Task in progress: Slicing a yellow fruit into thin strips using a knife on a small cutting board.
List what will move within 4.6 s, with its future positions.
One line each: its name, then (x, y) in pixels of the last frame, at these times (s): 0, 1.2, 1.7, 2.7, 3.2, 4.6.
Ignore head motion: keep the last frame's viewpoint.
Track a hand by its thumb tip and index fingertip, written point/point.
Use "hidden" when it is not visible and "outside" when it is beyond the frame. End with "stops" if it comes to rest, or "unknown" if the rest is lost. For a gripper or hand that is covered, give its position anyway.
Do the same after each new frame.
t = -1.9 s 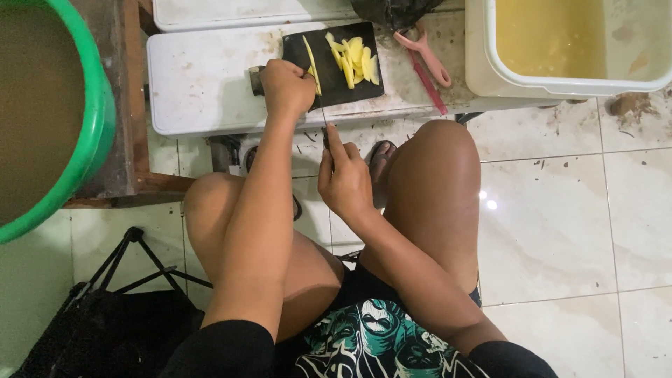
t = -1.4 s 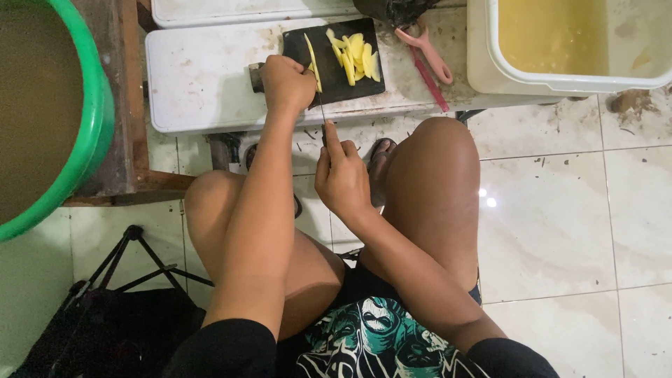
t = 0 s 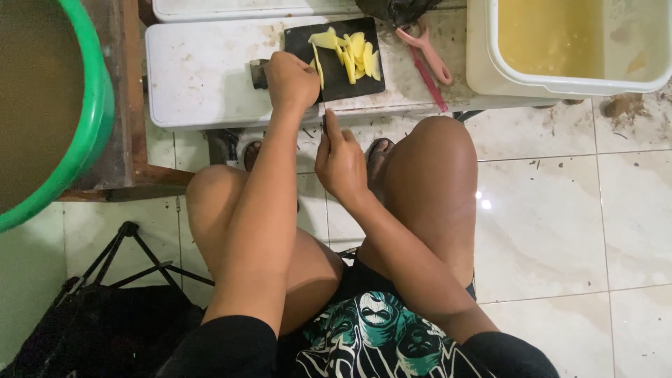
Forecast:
kitchen knife with dark handle: (323, 100) (332, 102) (351, 98) (342, 98) (331, 104) (326, 99)
left hand: (306, 75)/(312, 85) (310, 73)/(316, 75) (335, 51)/(336, 46) (315, 67)/(317, 69) (312, 71)/(311, 71) (311, 72)/(316, 74)
right hand: (327, 138)/(329, 109) (340, 144)/(340, 116) (356, 140)/(358, 110) (348, 140)/(351, 110) (340, 149)/(338, 118) (334, 135)/(333, 107)

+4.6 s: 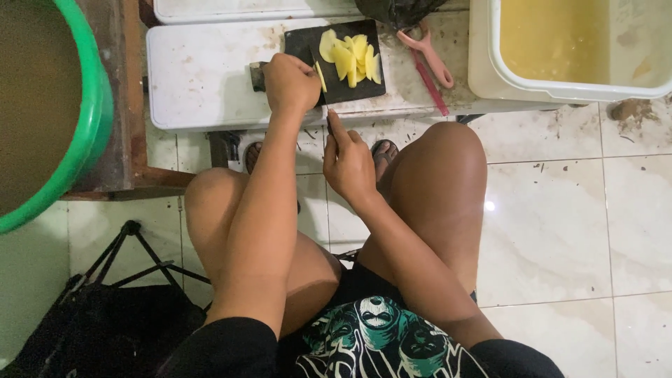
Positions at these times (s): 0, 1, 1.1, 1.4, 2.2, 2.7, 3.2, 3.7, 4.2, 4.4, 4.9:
kitchen knife with dark handle: (326, 103) (349, 104) (348, 105) (354, 100) (325, 112) (325, 111) (325, 107) (342, 120) (344, 103) (348, 102) (352, 102)
left hand: (311, 75)/(316, 77) (336, 59)/(320, 52) (338, 56)/(321, 49) (321, 19)/(314, 41) (308, 78)/(301, 85) (313, 75)/(306, 74) (308, 84)/(313, 83) (306, 87)/(301, 84) (335, 67)/(321, 45) (341, 49)/(314, 33) (303, 80)/(307, 93)
right hand: (333, 139)/(332, 110) (357, 151)/(354, 123) (357, 150)/(352, 123) (357, 146)/(361, 116) (334, 156)/(333, 127) (330, 154)/(331, 125) (330, 146)/(332, 118) (351, 163)/(352, 136) (353, 151)/(349, 122) (356, 148)/(352, 120) (355, 143)/(358, 115)

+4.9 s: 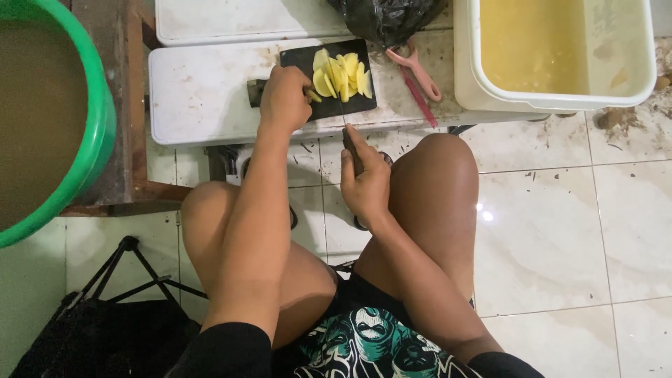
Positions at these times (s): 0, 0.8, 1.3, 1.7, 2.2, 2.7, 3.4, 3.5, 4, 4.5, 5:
kitchen knife with dark handle: (343, 116) (318, 124) (315, 126) (314, 128) (315, 125) (340, 114) (318, 129) stops
peeled yellow fruit piece: (313, 96) (300, 101) (302, 101) stops
left hand: (297, 97)/(301, 108) (291, 95)/(295, 103) (289, 100)/(293, 98) (292, 97)/(296, 99) (297, 98)/(297, 100) (290, 95)/(287, 89) (296, 105)/(290, 96) (295, 106)/(290, 96) (305, 98)/(303, 98) (301, 101)/(299, 99) (298, 100)/(294, 94)
right hand: (347, 154)/(349, 128) (327, 162)/(326, 137) (327, 163)/(324, 138) (324, 162)/(320, 139) (327, 164)/(323, 141) (348, 156)/(345, 130) (329, 168)/(328, 143) stops

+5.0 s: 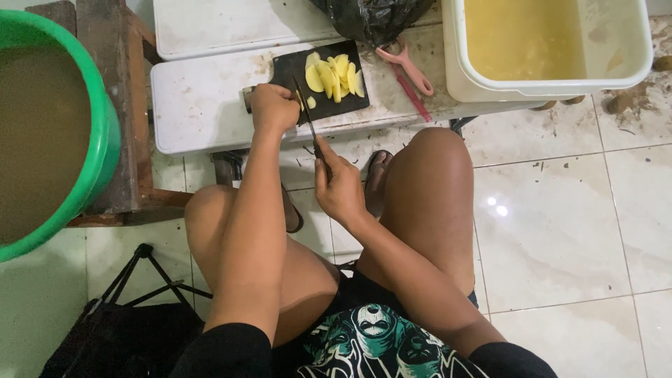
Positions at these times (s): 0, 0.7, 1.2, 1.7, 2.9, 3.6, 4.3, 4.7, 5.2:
kitchen knife with dark handle: (310, 123) (314, 123) (308, 123) (315, 122) (309, 125) (309, 122) (322, 126) (319, 126) (334, 126)
peeled yellow fruit piece: (297, 100) (302, 96) (296, 97) (300, 99) (299, 97) (300, 98) (294, 90) (295, 85) (303, 82)
left hand: (292, 101)/(287, 96) (295, 104)/(290, 96) (292, 104)/(290, 95) (293, 103)/(289, 93) (294, 102)/(292, 96) (296, 98)/(294, 95) (282, 93)/(284, 88) (298, 85)/(275, 70) (298, 65)/(275, 62)
right hand: (322, 162)/(319, 139) (323, 160)/(320, 136) (321, 161)/(318, 137) (324, 159)/(324, 134) (320, 162)/(315, 138) (318, 157)/(314, 135) (336, 168)/(332, 143) (334, 164)/(322, 139) (355, 174)/(358, 140)

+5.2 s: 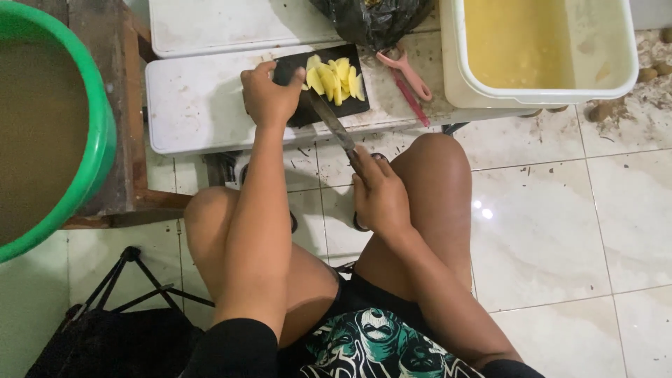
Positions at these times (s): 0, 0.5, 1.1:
kitchen knife with dark handle: (338, 130) (294, 92) outside
peeled yellow fruit piece: (304, 86) (286, 97) (286, 97)
left hand: (301, 69)/(277, 65) (259, 47)/(239, 30) (266, 91)/(251, 78)
right hand: (358, 178)/(361, 144) (315, 132)/(308, 98) (231, 24)/outside

